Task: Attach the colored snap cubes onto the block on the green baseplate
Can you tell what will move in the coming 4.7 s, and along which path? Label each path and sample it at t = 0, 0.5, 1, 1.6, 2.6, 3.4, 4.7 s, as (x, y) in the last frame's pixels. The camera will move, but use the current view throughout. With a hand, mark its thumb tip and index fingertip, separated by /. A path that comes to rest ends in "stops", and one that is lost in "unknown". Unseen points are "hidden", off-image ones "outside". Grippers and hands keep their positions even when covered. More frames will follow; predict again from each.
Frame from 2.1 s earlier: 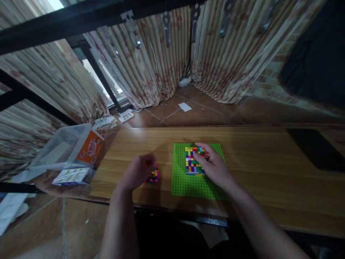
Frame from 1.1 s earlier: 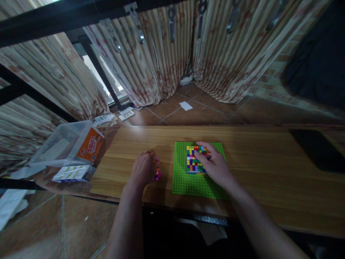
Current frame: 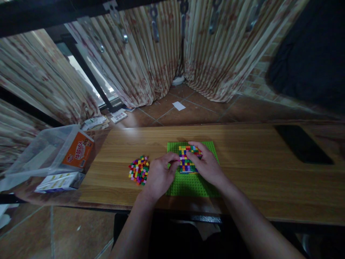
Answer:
left hand: (178, 162)/(181, 164) (179, 161)/(183, 163) (180, 161)/(181, 161) (180, 162)/(181, 162) (150, 176)/(154, 173) (148, 165)/(150, 166) (179, 165)/(181, 167)
right hand: (188, 152)/(187, 144) (188, 152)/(187, 144) (183, 158)/(188, 143) (183, 158)/(187, 144) (186, 171)/(188, 142) stops

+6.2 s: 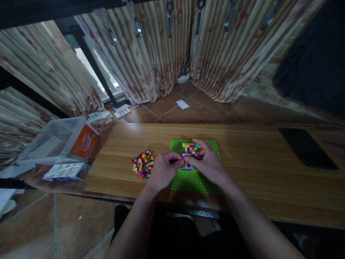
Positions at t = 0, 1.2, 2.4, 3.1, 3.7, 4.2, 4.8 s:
left hand: (184, 162)/(185, 164) (153, 164)/(156, 161) (162, 161)/(160, 163) (181, 165)/(181, 166) (183, 164)/(184, 165) (185, 164)/(185, 163) (186, 164)/(183, 164)

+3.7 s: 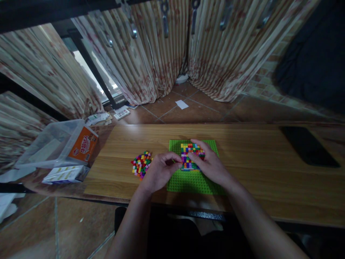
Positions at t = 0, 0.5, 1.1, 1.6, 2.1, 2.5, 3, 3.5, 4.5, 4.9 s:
left hand: (182, 165)/(183, 166) (184, 165)/(184, 164) (185, 164)/(183, 165) (185, 165)/(184, 165) (183, 162)/(182, 164) (186, 160)/(183, 162) (178, 159)/(180, 162) (156, 162)/(153, 162) (184, 159)/(186, 159) (176, 156)/(181, 156)
right hand: (189, 154)/(190, 141) (189, 154)/(190, 142) (186, 160)/(190, 141) (186, 159)/(190, 142) (187, 157)/(190, 141) (191, 152)/(190, 141) (191, 152)/(191, 143) (191, 153)/(191, 143) (188, 159)/(185, 154) (189, 159)/(186, 158)

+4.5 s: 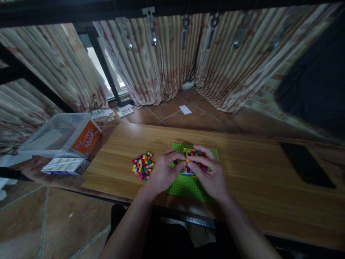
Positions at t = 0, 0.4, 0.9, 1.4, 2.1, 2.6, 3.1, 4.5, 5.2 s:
left hand: (186, 163)/(188, 164) (178, 159)/(183, 160) (182, 162)/(187, 163) (183, 163)/(186, 164) (187, 161)/(186, 162) (166, 153)/(169, 156) (159, 168)/(160, 168) (187, 168)/(188, 171) (182, 169)/(186, 168)
right hand: (190, 163)/(188, 158) (191, 163)/(188, 162) (187, 165)/(186, 164) (187, 163)/(189, 160) (187, 164)/(192, 158) (198, 157)/(197, 151) (190, 165)/(194, 150) stops

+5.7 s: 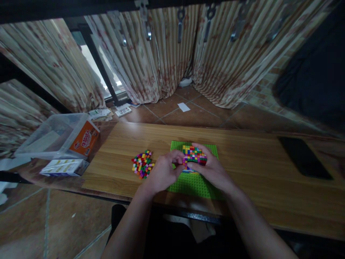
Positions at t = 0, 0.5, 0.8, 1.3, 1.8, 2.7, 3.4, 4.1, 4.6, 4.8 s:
pink-red snap cube: hidden hidden hidden hidden hidden (181, 160) (189, 158) (189, 161) hidden hidden
left hand: (183, 166)/(186, 164) (151, 152)/(155, 152) (142, 154)/(145, 153) (149, 153)/(153, 154) (148, 154)/(151, 152) (183, 162)/(182, 160) (191, 159)/(189, 155) (185, 158)/(185, 159) (189, 161)/(185, 154) (188, 161)/(185, 154)
right hand: (188, 163)/(192, 145) (190, 162)/(194, 144) (190, 159)/(193, 145) (190, 159)/(193, 144) (191, 158)/(193, 145) (198, 156)/(197, 149) (192, 162)/(188, 159) (190, 162)/(189, 162) (190, 162)/(192, 157) (189, 163)/(192, 157)

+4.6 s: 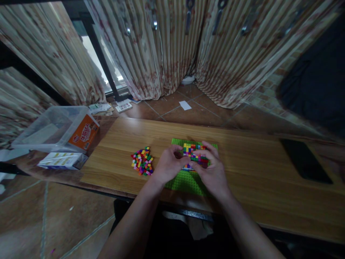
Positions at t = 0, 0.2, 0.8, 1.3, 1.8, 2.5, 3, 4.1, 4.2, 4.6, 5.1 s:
lilac snap cube: hidden hidden hidden hidden hidden hidden (191, 163) (181, 155) stops
left hand: (189, 159)/(185, 152) (188, 159)/(185, 152) (187, 156)/(183, 150) (150, 160)/(150, 159) (152, 162)/(153, 161) (192, 163)/(191, 157) (191, 162)/(191, 158) (180, 157)/(185, 156) stops
right hand: (191, 160)/(193, 155) (190, 161)/(193, 155) (197, 156)/(196, 152) (190, 170)/(193, 148) (191, 167)/(194, 146) (191, 160)/(188, 158) (196, 161)/(193, 161) (192, 159)/(193, 159) (193, 160)/(193, 158) (197, 157)/(196, 155) (195, 157)/(200, 142)

